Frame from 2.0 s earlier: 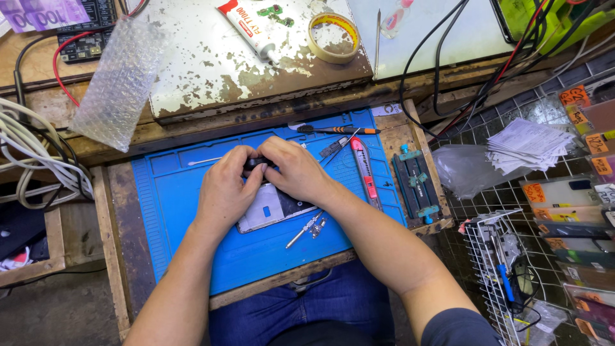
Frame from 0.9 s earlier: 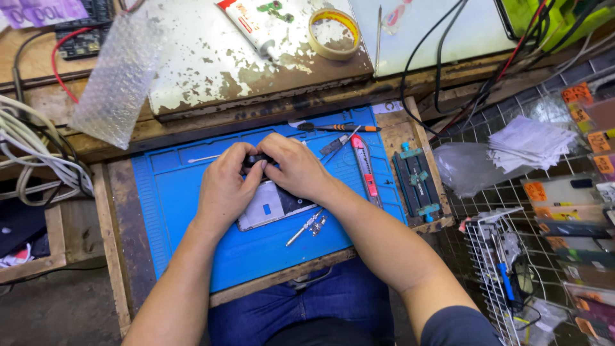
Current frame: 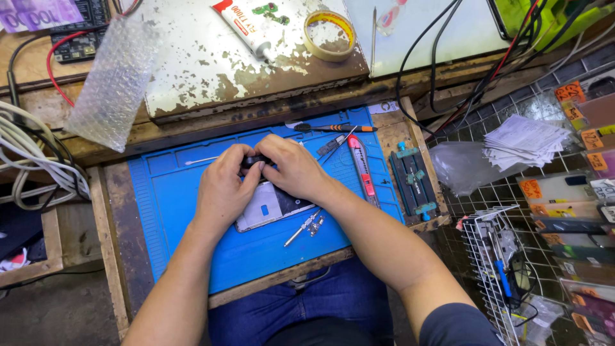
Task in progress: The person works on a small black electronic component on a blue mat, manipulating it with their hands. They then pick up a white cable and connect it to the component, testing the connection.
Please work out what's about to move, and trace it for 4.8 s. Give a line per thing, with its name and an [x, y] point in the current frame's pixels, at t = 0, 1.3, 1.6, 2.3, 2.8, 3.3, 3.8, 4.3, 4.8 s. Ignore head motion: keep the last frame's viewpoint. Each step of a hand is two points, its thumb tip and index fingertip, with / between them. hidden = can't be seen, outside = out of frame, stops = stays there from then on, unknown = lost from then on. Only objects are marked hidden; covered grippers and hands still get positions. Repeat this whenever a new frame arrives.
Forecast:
small black and red electronic component: [254, 161] [254, 156] [255, 154] [254, 147] stops
left hand: [262, 164]/[252, 157] [259, 162]/[249, 155] [257, 161]/[248, 154] [257, 159]/[253, 146] [254, 160]/[245, 150] [253, 159]/[244, 149] [253, 159]/[245, 149] [255, 157]/[246, 146] [252, 159]/[244, 142]
right hand: [262, 168]/[259, 154] [261, 163]/[258, 149] [264, 159]/[258, 144] [263, 154]/[255, 137] stops

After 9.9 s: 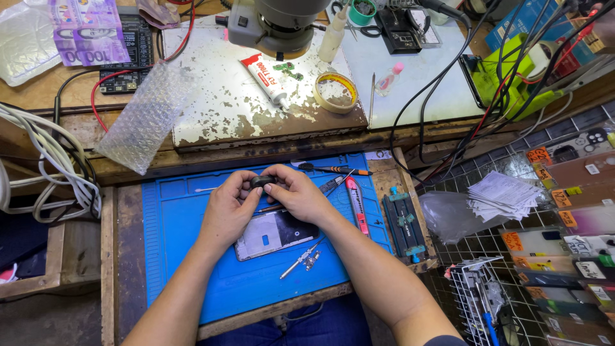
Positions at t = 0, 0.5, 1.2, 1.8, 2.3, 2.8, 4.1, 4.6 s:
small black and red electronic component: [261, 181] [262, 182] [260, 183] [262, 186] [261, 187] [246, 199] [244, 204] [250, 195]
left hand: [261, 190]/[259, 182] [260, 190]/[258, 181] [256, 191]/[256, 179] [256, 194]/[257, 180] [252, 199]/[248, 175] [213, 220]/[203, 205] outside [26, 325]/[27, 319]
right hand: [266, 188]/[260, 180] [265, 191]/[260, 180] [267, 192]/[262, 178] [271, 188]/[264, 180] [261, 194]/[256, 180] [249, 207]/[241, 193] [241, 216]/[235, 198] [244, 208]/[239, 192]

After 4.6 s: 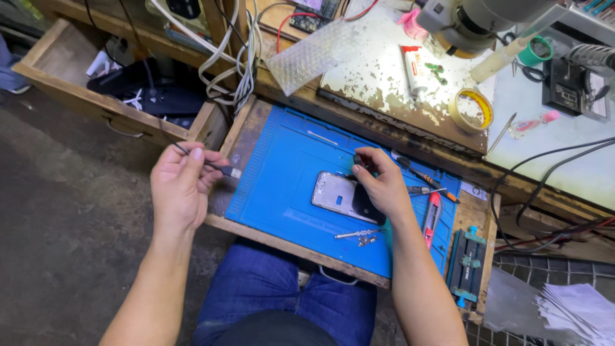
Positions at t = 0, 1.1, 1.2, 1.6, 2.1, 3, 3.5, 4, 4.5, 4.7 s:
bunch of white charging cables: [240, 77] [240, 77] [240, 77] [240, 77] [240, 77] [240, 77] [240, 77] [239, 94] stops
black USB cable: [184, 151] [142, 135] stops
left hand: [197, 150]/[198, 147] [242, 111]/[228, 110] [238, 115]/[227, 118] [202, 132]/[188, 137] [277, 187]/[272, 148] [182, 183]/[168, 163] [239, 135]/[235, 133] [244, 137]/[246, 123] [240, 135]/[248, 134] [239, 158]/[249, 160]

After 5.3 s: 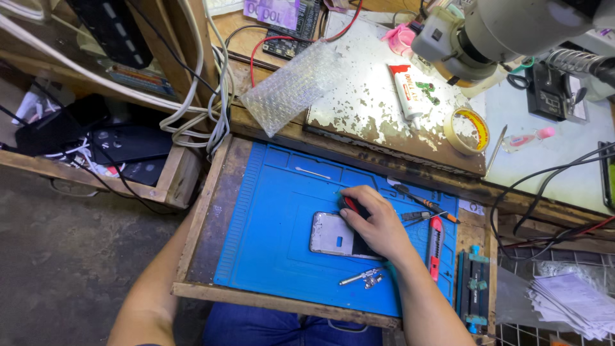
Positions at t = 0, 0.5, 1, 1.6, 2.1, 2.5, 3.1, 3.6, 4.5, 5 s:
small black and red electronic component: [352, 205] [353, 207] [362, 206] [354, 216] [354, 216] [354, 216] [354, 216] [354, 216] [356, 210] [356, 188]
bunch of white charging cables: [216, 125] [218, 134] [186, 213] [366, 281] [292, 248] [285, 248] [293, 252] [303, 337] [267, 304] [255, 281]
left hand: [227, 179]/[231, 182] [205, 206]/[211, 209] [112, 314]/[127, 296] [302, 199]/[301, 180] [174, 167]/[165, 157] [153, 171]/[187, 172] [154, 179]/[199, 180] [244, 297]/[240, 300] [356, 219]/[355, 204] [349, 190]/[359, 185]
right hand: [343, 212]/[344, 193] [345, 213]/[346, 194] [354, 214]/[352, 196] [358, 301]/[315, 259] [406, 247]/[380, 219] [389, 265]/[362, 233] [382, 276]/[362, 242] [398, 284]/[390, 274] [394, 212]/[384, 203] [376, 212]/[367, 202]

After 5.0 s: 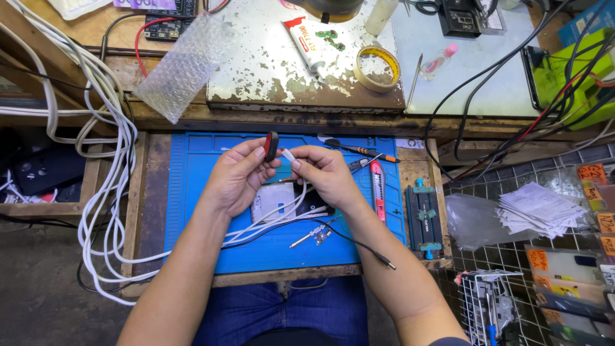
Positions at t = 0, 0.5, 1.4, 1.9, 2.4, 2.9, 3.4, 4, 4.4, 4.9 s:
left hand: [261, 149]/[272, 142] [263, 151]/[269, 141] [270, 157]/[273, 144] [270, 159]/[272, 146] [272, 158]/[272, 145] [264, 152]/[266, 140] [260, 149]/[268, 142] [266, 151]/[270, 140] [267, 153]/[270, 141] [270, 157]/[270, 142]

